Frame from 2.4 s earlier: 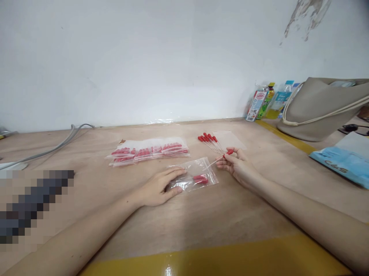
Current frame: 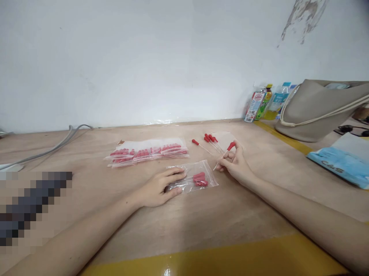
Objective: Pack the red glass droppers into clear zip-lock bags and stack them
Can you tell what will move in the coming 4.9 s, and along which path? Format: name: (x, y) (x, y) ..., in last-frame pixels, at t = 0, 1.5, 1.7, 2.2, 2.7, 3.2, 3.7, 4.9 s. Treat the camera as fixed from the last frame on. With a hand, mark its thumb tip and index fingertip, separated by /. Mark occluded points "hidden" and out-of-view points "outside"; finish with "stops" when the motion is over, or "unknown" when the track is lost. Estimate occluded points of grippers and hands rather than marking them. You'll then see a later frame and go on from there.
red-bulb glass dropper: (225, 155) (192, 174) (192, 174) (192, 174) (192, 174) (192, 174) hidden hidden
red-bulb glass dropper: (202, 147) (202, 147) (202, 147) (214, 143) (217, 156) (215, 160) (202, 167) (191, 170)
right hand: (218, 159)/(230, 143) (209, 161)/(208, 160) (207, 149)/(206, 146) (212, 145)/(217, 129) (215, 153)/(225, 145) (218, 154)/(226, 153) (205, 168)/(208, 165) (210, 168)/(199, 167)

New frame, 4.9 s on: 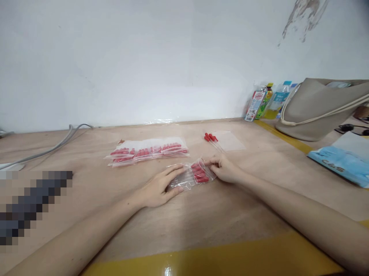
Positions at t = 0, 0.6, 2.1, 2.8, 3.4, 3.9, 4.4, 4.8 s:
clear zip-lock bag: (191, 174) (191, 174) hidden (194, 146) stops
clear zip-lock bag: (229, 140) (229, 140) (229, 140) (217, 159) (196, 190) (189, 190) (182, 178) (185, 175)
red-bulb glass dropper: hidden hidden hidden hidden hidden (219, 142) (216, 139) (217, 159)
left hand: (182, 188)/(187, 169) (181, 188)/(188, 170) (182, 189)/(188, 171) (182, 189)/(188, 174) (183, 193)/(189, 170) (182, 190)/(185, 178) (180, 185)/(189, 175) (183, 184)/(186, 172)
right hand: (210, 167)/(199, 166) (201, 160)/(201, 161) unknown

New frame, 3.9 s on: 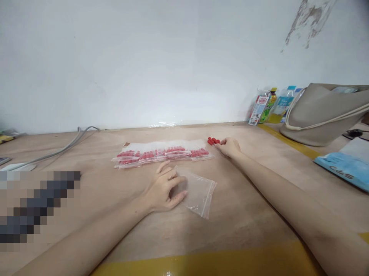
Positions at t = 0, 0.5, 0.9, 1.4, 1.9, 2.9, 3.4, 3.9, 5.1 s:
clear zip-lock bag: (196, 193) (188, 181) (190, 178) (190, 178) (190, 177) (190, 177) (189, 176) (192, 177) (195, 173)
red-bulb glass dropper: (223, 146) (220, 143) (220, 163) (221, 163) (222, 165) (222, 164) (206, 173) (206, 179) (200, 178)
left hand: (186, 193)/(189, 181) (183, 188)/(192, 178) (187, 187)/(190, 175) (186, 187)/(190, 175) (187, 187)/(190, 175) (187, 187)/(190, 175) (188, 188)/(190, 175) (187, 188)/(191, 173) (187, 190)/(192, 180)
right hand: (215, 145)/(219, 146) (217, 142)/(218, 142) (216, 159)/(226, 147) (218, 160)/(225, 150) (219, 160)/(226, 152) (220, 160)/(226, 152) (211, 169)/(211, 169) (213, 178)/(213, 176) (211, 172)/(217, 171)

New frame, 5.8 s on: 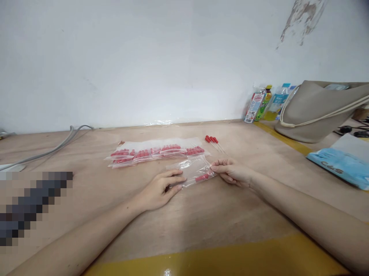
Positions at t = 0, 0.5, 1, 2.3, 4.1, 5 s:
red-bulb glass dropper: (220, 146) (220, 146) (223, 142) (205, 173) (195, 180) (195, 180)
red-bulb glass dropper: hidden hidden (217, 145) (217, 145) (217, 145) (227, 160)
right hand: (209, 169)/(213, 170) (217, 144)/(220, 142) (217, 140)/(220, 140) (213, 173)/(211, 172) (223, 150)/(220, 153) (232, 144)/(231, 145)

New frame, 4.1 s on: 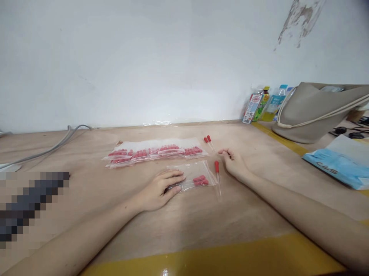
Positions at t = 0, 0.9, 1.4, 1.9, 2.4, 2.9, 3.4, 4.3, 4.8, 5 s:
red-bulb glass dropper: (218, 176) (225, 160) (221, 160) (200, 172) (194, 175) (193, 176) (193, 176) hidden hidden hidden
red-bulb glass dropper: (212, 144) (212, 144) (212, 144) (212, 144) (212, 144) (212, 144) (212, 141) (203, 168) (192, 174) (194, 175)
right hand: (221, 151)/(218, 153) (230, 144)/(229, 145) (229, 147)/(228, 148) (207, 171)/(209, 169) (204, 170)/(206, 171) (213, 145)/(216, 143) (206, 142)/(210, 141) (211, 165)/(211, 164) (203, 168)/(206, 172) (207, 164)/(208, 167)

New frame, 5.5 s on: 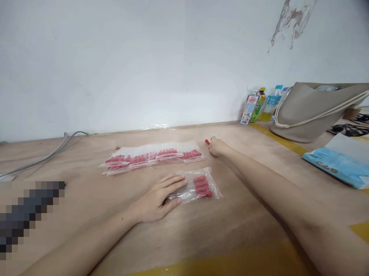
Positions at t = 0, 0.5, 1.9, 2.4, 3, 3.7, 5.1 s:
clear zip-lock bag: (195, 185) (195, 185) (194, 184) (194, 183) (195, 183) (195, 185) (194, 165)
red-bulb glass dropper: (209, 145) (223, 162) (199, 172) (197, 173) (193, 178) hidden hidden
left hand: (179, 200)/(188, 182) (179, 199)/(188, 182) (180, 199)/(188, 179) (180, 199)/(188, 179) (180, 199)/(189, 181) (180, 200)/(191, 182) (186, 162)/(190, 158)
right hand: (209, 147)/(210, 140) (222, 159)/(230, 151) (203, 172)/(200, 171) (202, 169)/(203, 171) (205, 175)/(200, 164) (204, 168)/(203, 170) (209, 173)/(201, 167)

